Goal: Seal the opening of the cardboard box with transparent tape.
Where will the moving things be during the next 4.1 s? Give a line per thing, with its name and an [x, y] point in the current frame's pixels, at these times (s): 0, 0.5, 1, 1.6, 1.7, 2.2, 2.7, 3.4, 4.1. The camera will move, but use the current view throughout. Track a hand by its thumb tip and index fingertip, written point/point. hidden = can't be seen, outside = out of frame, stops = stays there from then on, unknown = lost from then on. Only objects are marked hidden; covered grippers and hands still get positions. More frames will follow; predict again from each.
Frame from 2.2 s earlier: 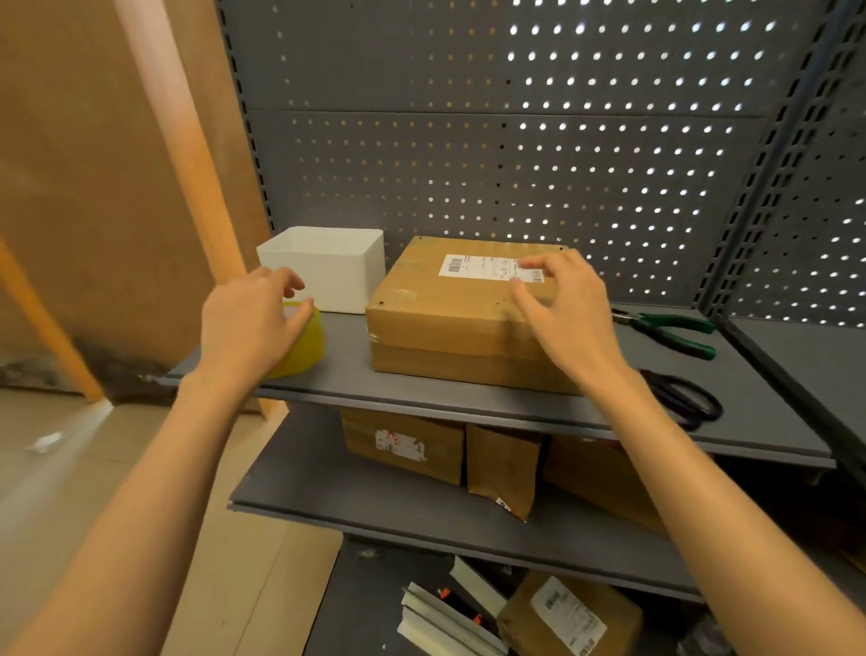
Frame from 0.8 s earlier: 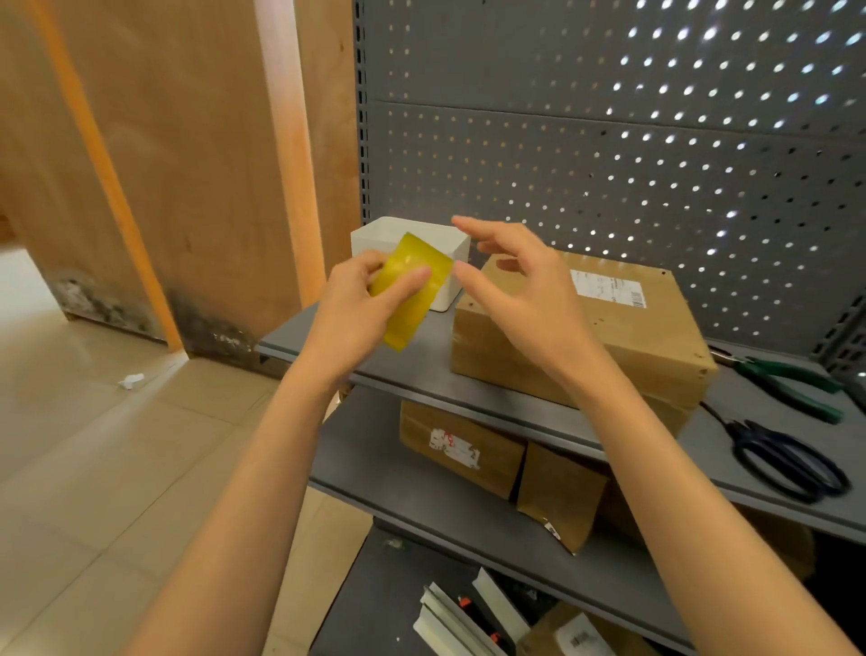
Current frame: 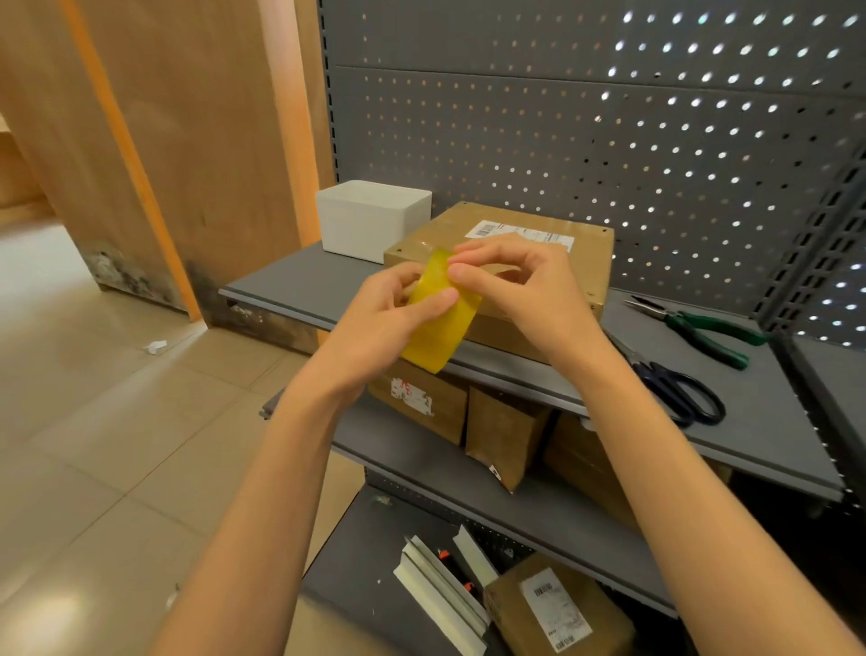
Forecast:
yellowish roll of transparent tape: [438, 314] [458, 363] [476, 376] [487, 345] [491, 346] [476, 362] [465, 346] [465, 352] [469, 341]
left hand: [457, 286]/[464, 269] [500, 332]/[503, 331] [535, 357]/[528, 345] [535, 286]/[532, 320] [533, 287]/[538, 315] [527, 280]/[517, 332] [511, 279]/[516, 310] [508, 274]/[511, 306] [506, 279]/[510, 298]
right hand: [449, 265]/[445, 259] [491, 323]/[485, 310] [513, 333]/[505, 323] [529, 256]/[529, 253] [531, 254]/[533, 249] [527, 217]/[524, 217] [520, 225]/[521, 228] [506, 252]/[504, 244] [496, 267]/[490, 249]

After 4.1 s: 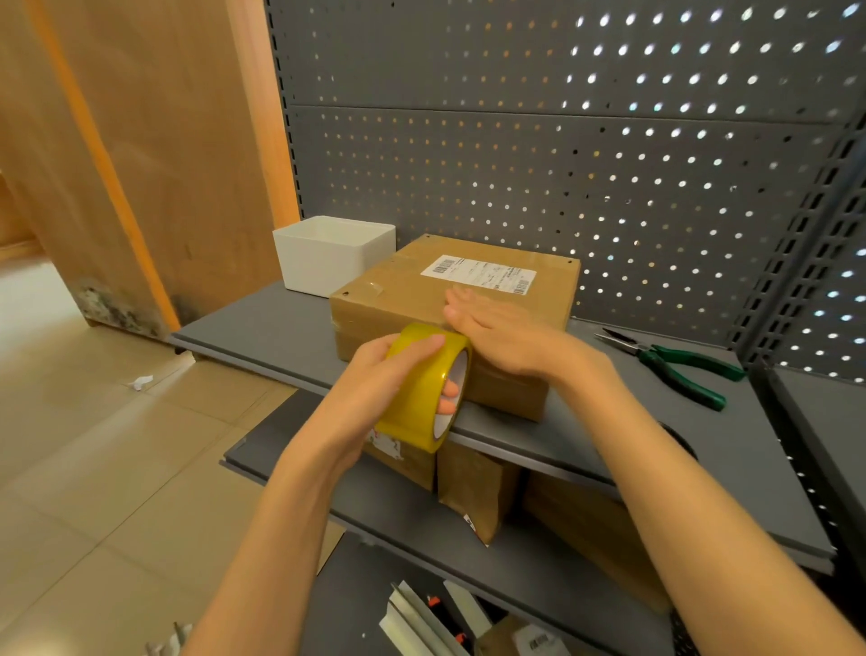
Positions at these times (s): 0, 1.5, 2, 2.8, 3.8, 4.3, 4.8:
yellowish roll of transparent tape: [424, 387] [407, 436] stops
dark-handled scissors: [677, 438] [677, 438] [677, 438] [633, 449] [620, 458] [585, 455] [557, 441]
left hand: [444, 328]/[453, 347] [424, 360]/[418, 396] [422, 359]/[420, 401] [421, 360]/[420, 398] [419, 358]/[418, 396] [427, 361]/[415, 359] [427, 347]/[416, 348]
right hand: [445, 309]/[443, 288] [439, 307]/[432, 284] [549, 287]/[541, 272] [614, 424]/[653, 444] [558, 419]/[600, 388] [537, 424]/[578, 406] [515, 412]/[551, 397]

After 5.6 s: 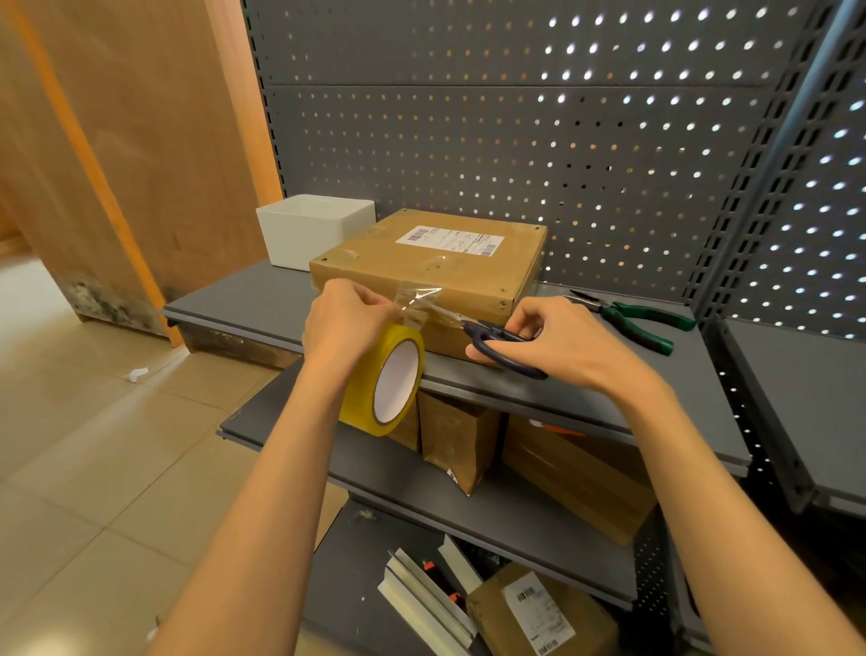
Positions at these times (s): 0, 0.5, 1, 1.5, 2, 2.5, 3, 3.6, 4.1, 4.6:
yellowish roll of transparent tape: [382, 379] [381, 377] [374, 385] [359, 409] [348, 371] [359, 337] [332, 322] [250, 298] [244, 290] [244, 290]
dark-handled scissors: [482, 334] [466, 331] [449, 351] [452, 373] [492, 308] [588, 334] [570, 359] [574, 366] stops
left hand: [401, 300]/[403, 312] [393, 294]/[399, 303] [363, 308]/[357, 336] [364, 336]/[337, 358] [359, 313]/[352, 337] [360, 300]/[355, 299] [331, 305]/[327, 298] [258, 300]/[252, 290] [271, 248]/[279, 226] [425, 276]/[451, 248]
right hand: [468, 341]/[505, 341] [452, 341]/[489, 348] [435, 363]/[468, 363] [435, 384]/[468, 379] [472, 325]/[505, 323] [590, 344]/[604, 355] [569, 346]/[588, 353] [437, 247]/[440, 249] [459, 219]/[454, 227] [424, 275]/[435, 254]

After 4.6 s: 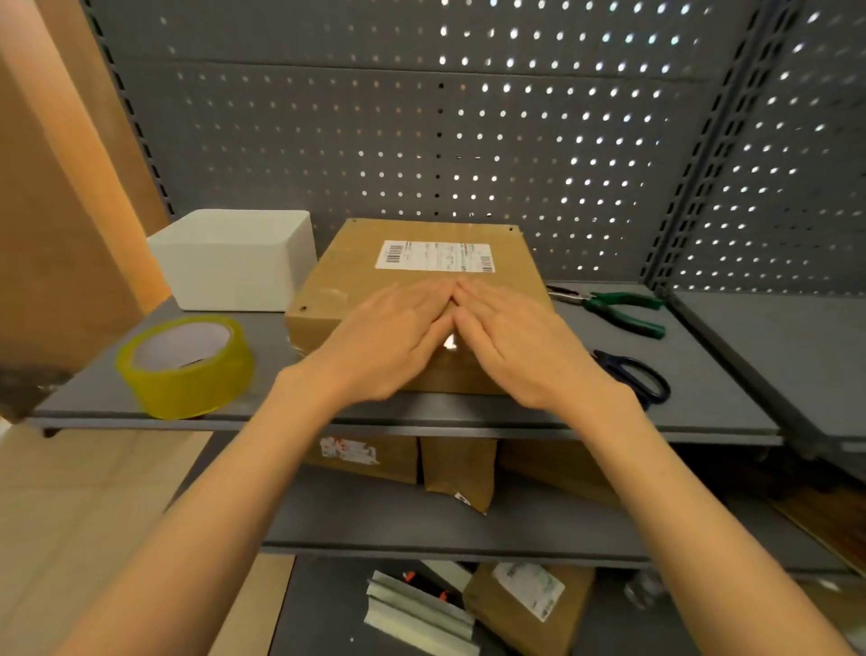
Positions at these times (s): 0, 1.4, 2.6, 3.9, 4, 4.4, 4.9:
yellowish roll of transparent tape: [187, 365] [187, 365] [187, 365] [528, 346] [566, 352] [614, 365] [558, 422]
left hand: [459, 312]/[467, 271] [463, 342]/[449, 270] [193, 379]/[191, 341] [550, 323]/[538, 320] [596, 331]/[592, 322] [643, 343]/[627, 339] [561, 329]/[547, 393]
right hand: [454, 309]/[446, 278] [445, 334]/[435, 276] [332, 321]/[323, 306] [546, 270]/[517, 240] [583, 278]/[558, 261] [619, 294]/[606, 290] [559, 267]/[553, 272]

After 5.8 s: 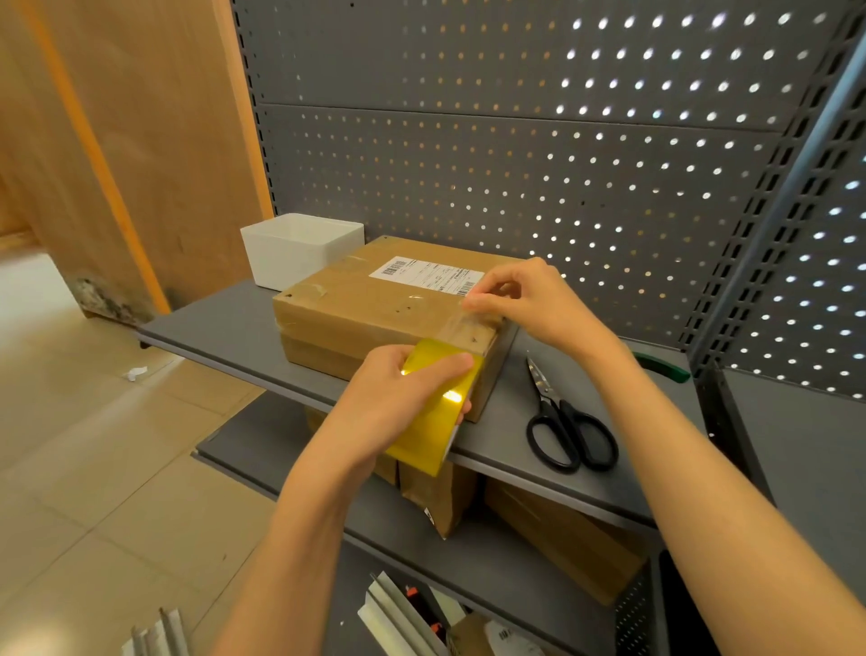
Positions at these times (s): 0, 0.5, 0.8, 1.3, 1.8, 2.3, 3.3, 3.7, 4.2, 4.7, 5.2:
yellowish roll of transparent tape: [433, 404] [430, 404] [433, 403] [436, 410] [430, 430] [427, 431] [423, 447] [423, 447] [422, 445] [419, 436] [418, 437]
left hand: [473, 349]/[471, 377] [473, 347]/[470, 368] [475, 347]/[472, 370] [466, 362]/[467, 385] [447, 371]/[456, 394] [450, 358]/[413, 355] [451, 368]/[413, 358] [443, 358]/[432, 359] [442, 355]/[432, 364] [440, 355]/[440, 360] [434, 354]/[443, 361]
right hand: [461, 302]/[463, 307] [465, 314]/[464, 288] [487, 269]/[464, 278] [471, 330]/[441, 314] [455, 333]/[440, 311] [456, 332]/[441, 309] [456, 328]/[441, 311] [457, 324]/[440, 310] [456, 327]/[442, 308] [458, 327]/[442, 309] [514, 326]/[517, 294]

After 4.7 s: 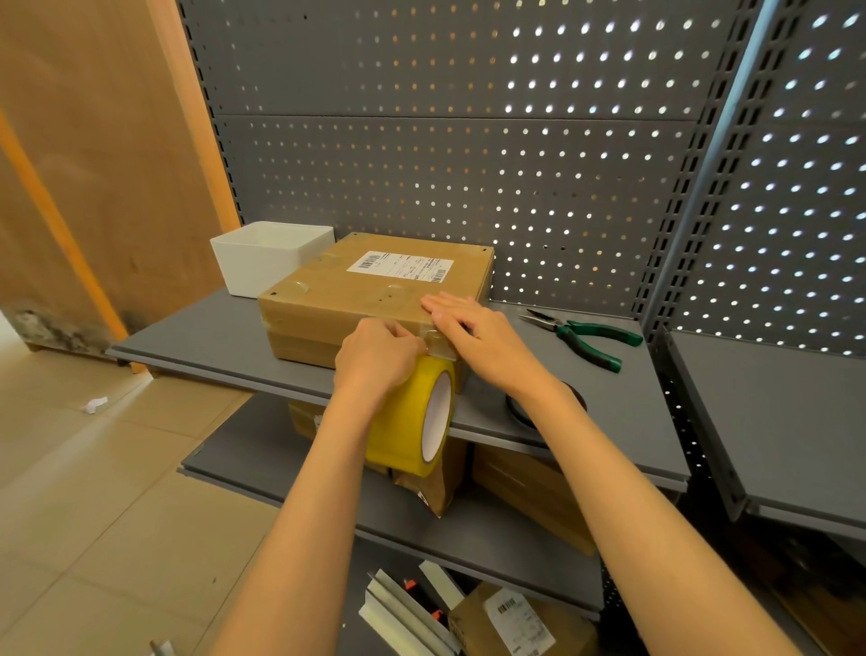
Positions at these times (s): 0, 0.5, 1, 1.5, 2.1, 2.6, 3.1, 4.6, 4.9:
yellowish roll of transparent tape: [410, 414] [410, 414] [407, 417] [406, 417] [406, 418] [407, 420] [407, 419] [398, 423] [396, 428]
dark-handled scissors: [526, 407] [526, 407] [534, 385] [538, 377] [552, 358] [578, 404] [534, 386] [511, 389] [511, 398]
left hand: [422, 338]/[422, 343] [416, 337]/[425, 343] [416, 337]/[423, 345] [416, 338]/[419, 345] [417, 338]/[410, 337] [415, 338]/[413, 346] [414, 336]/[419, 346] [406, 336]/[385, 362] [405, 347]/[392, 380]
right hand: [436, 311]/[420, 297] [486, 305]/[486, 277] [526, 374]/[560, 378] [542, 376]/[555, 385] [522, 386]/[552, 356] [552, 428]/[570, 404] [513, 403]/[523, 392] [494, 405]/[509, 404] [495, 415]/[509, 411]

